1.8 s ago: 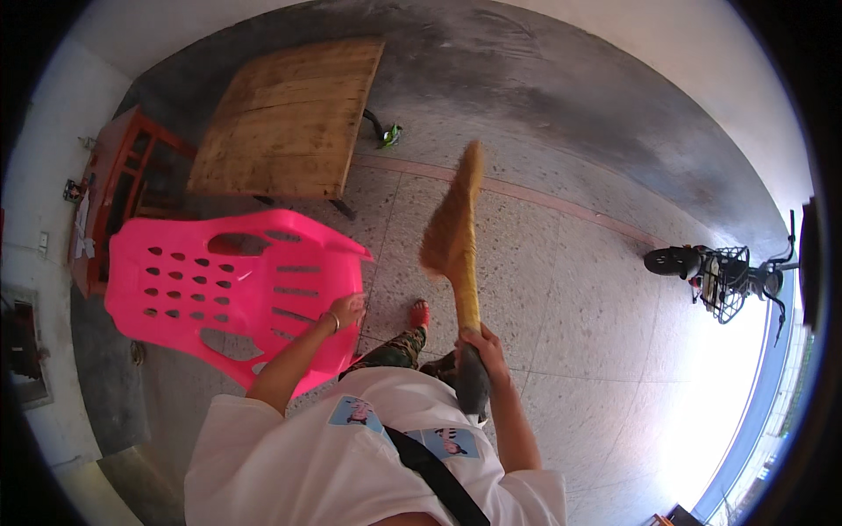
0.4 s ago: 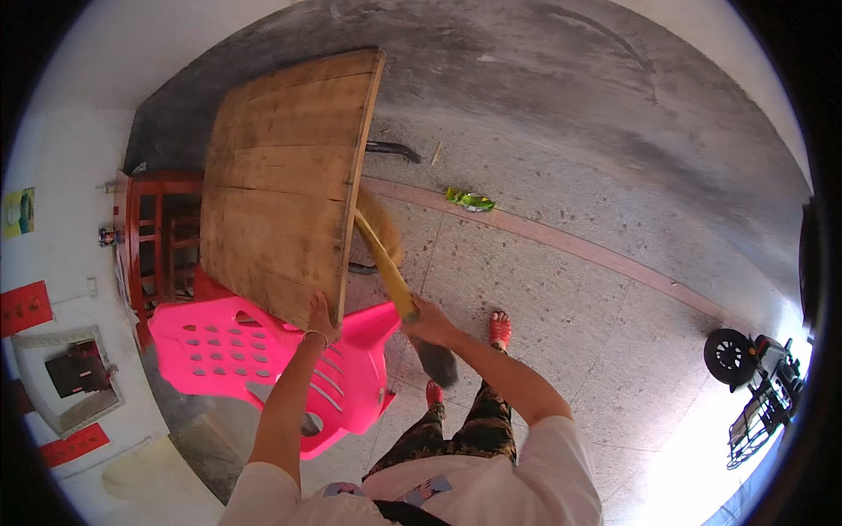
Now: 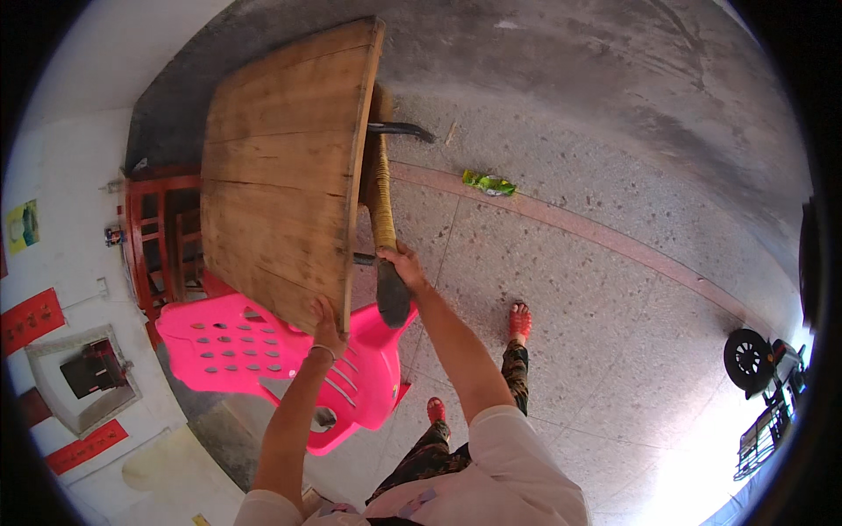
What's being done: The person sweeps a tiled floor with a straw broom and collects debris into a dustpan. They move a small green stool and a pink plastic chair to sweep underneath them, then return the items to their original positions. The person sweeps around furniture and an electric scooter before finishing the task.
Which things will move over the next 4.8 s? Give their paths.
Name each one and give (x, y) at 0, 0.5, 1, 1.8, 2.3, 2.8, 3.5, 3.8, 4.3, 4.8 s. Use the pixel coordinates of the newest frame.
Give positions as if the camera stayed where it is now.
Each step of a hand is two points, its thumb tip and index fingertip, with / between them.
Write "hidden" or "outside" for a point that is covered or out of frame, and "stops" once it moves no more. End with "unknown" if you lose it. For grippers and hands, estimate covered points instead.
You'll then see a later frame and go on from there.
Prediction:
straw broom: (380, 210) (416, 265) (474, 296) (465, 226) (439, 243) (448, 246) (559, 412) (543, 480) (497, 442) (516, 501)
left hand: (347, 333)/(321, 296) (352, 334)/(323, 296) (356, 329)/(328, 292) (362, 327)/(335, 293) (358, 321)/(332, 287) (357, 316)/(333, 279) (355, 307)/(338, 269) (351, 311)/(338, 271) (388, 366)/(396, 341) (392, 404)/(404, 387)
right hand: (381, 251)/(382, 246) (433, 325)/(431, 324) (502, 443)/(513, 403) (506, 271)/(496, 279) (476, 287)/(469, 293) (456, 292)/(458, 291) (536, 457)/(523, 449) (522, 495)/(510, 488) (461, 477)/(465, 465) (471, 509)/(478, 504)

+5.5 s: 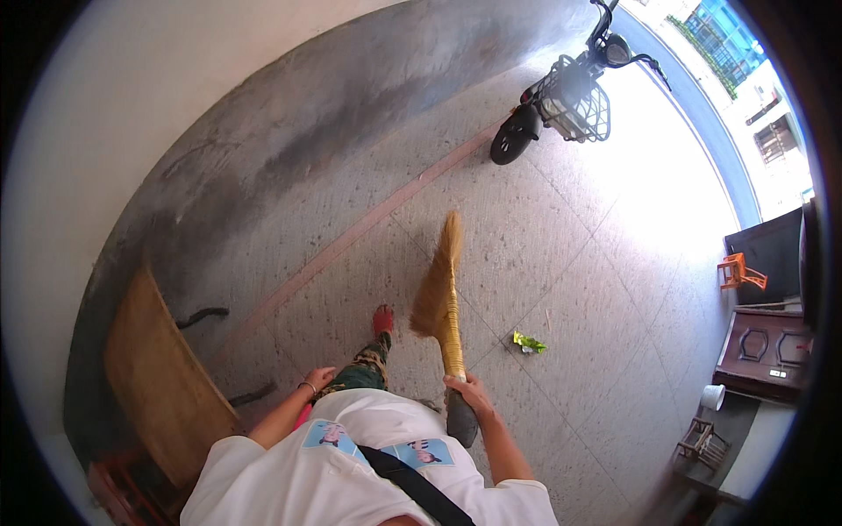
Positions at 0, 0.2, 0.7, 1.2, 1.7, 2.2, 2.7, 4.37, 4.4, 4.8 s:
straw broom: (447, 318) (423, 252) (395, 169) (508, 231) (498, 162) (482, 57) (507, 34) (456, 158) (462, 163) (496, 213)
left hand: (331, 376)/(334, 367) (325, 354)/(326, 343) (327, 308)/(327, 299) (362, 237)/(364, 230) (378, 171)/(379, 170) (382, 95)/(387, 91) outside outside (392, 5)/(401, 4) (374, 126)/(384, 131)
right hand: (448, 383)/(450, 383) (429, 313)/(431, 316) (395, 190)/(392, 200) (505, 267)/(501, 276) (497, 187)/(497, 193) (509, 63)/(495, 73) (503, 45)/(503, 49) (441, 181)/(441, 192) (443, 189)/(444, 201) (453, 232)/(464, 241)

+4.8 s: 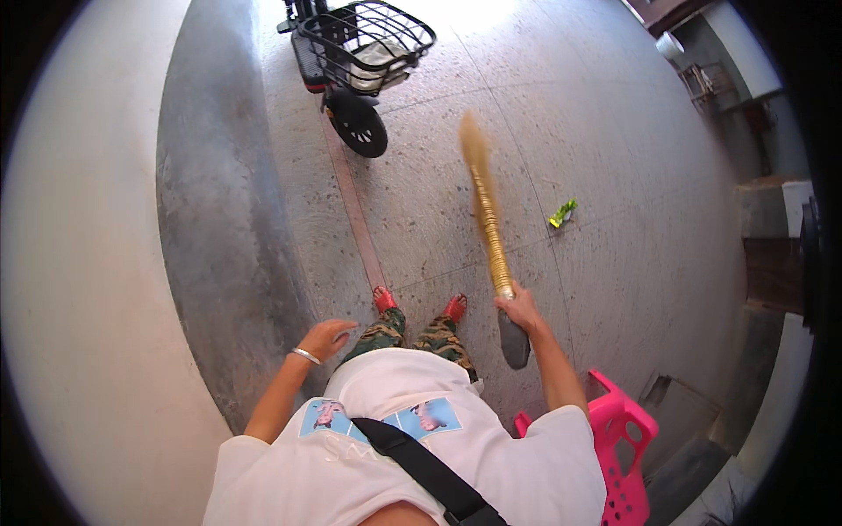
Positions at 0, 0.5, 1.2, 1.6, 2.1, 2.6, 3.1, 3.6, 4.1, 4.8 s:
straw broom: (491, 237) (500, 296) (568, 322) (584, 353) (573, 180) (600, 186) (655, 252) (668, 342) (677, 297) (688, 284)
green snack wrapper: (563, 213) (563, 213) (563, 213) (563, 213) (590, 173) (568, 67) stops
left hand: (344, 336)/(353, 326) (385, 348)/(393, 339) (444, 324)/(454, 317) (469, 280)/(477, 277) (466, 208)/(474, 207) (490, 203)/(497, 204) (541, 226)/(543, 228) (601, 238)/(603, 238) (632, 211)/(632, 212) (635, 225)/(632, 223)
right hand: (497, 300)/(503, 285) (532, 346)/(531, 331) (532, 401)/(540, 396) (560, 350)/(552, 353) (542, 167)/(534, 174) (583, 213)/(575, 214) (637, 296)/(630, 294) (652, 342)/(647, 349) (665, 308)/(660, 316) (678, 276)/(674, 282)

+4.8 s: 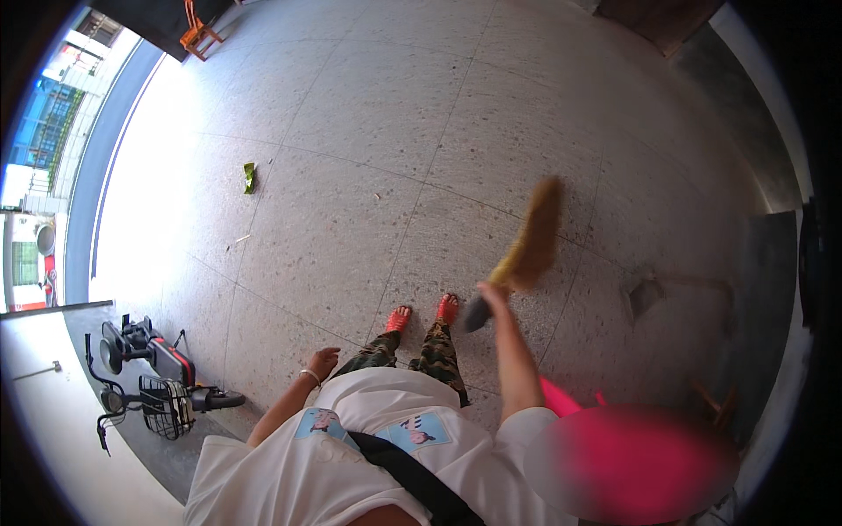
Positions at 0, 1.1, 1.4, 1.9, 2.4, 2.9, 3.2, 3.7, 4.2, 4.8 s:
straw broom: (516, 260) (579, 252) (581, 207) (436, 97) (452, 65) (609, 97) (550, 56) (558, 21) outside outside
left hand: (336, 359)/(339, 351) (373, 310)/(377, 305) (365, 266)/(367, 265) (356, 246)/(359, 240) (374, 201)/(378, 198) (500, 59)/(505, 56) outside unknown
right hand: (479, 285)/(492, 283) (550, 292)/(558, 289) (551, 211)/(557, 219) (416, 131)/(435, 124) (486, 116)/(491, 104) (590, 111)/(593, 114) (550, 84)/(552, 86) (552, 31)/(557, 38) outside (573, 1)/(576, 6)

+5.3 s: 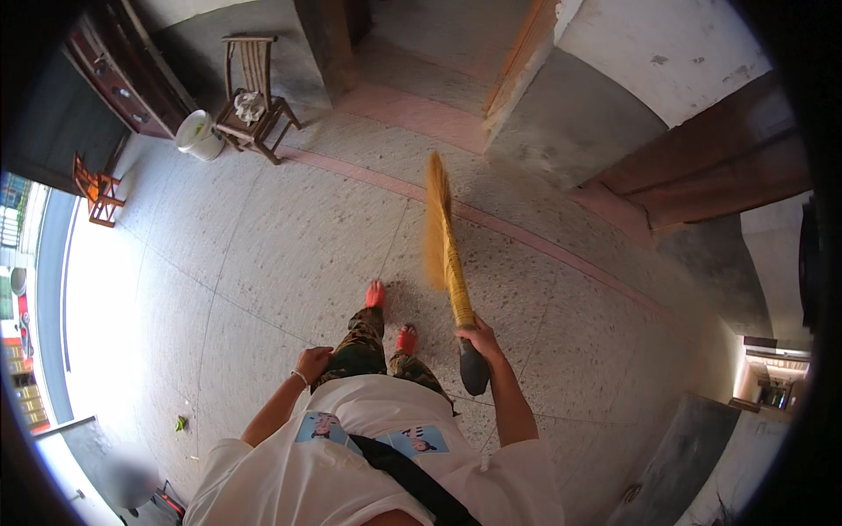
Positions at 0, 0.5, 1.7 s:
straw broom: (450, 268) (461, 211) (594, 312)
left hand: (329, 356)/(331, 350) (322, 265)/(325, 260) (459, 229)/(459, 229)
right hand: (457, 330)/(466, 313) (443, 255)/(459, 247) (552, 337)/(563, 345)

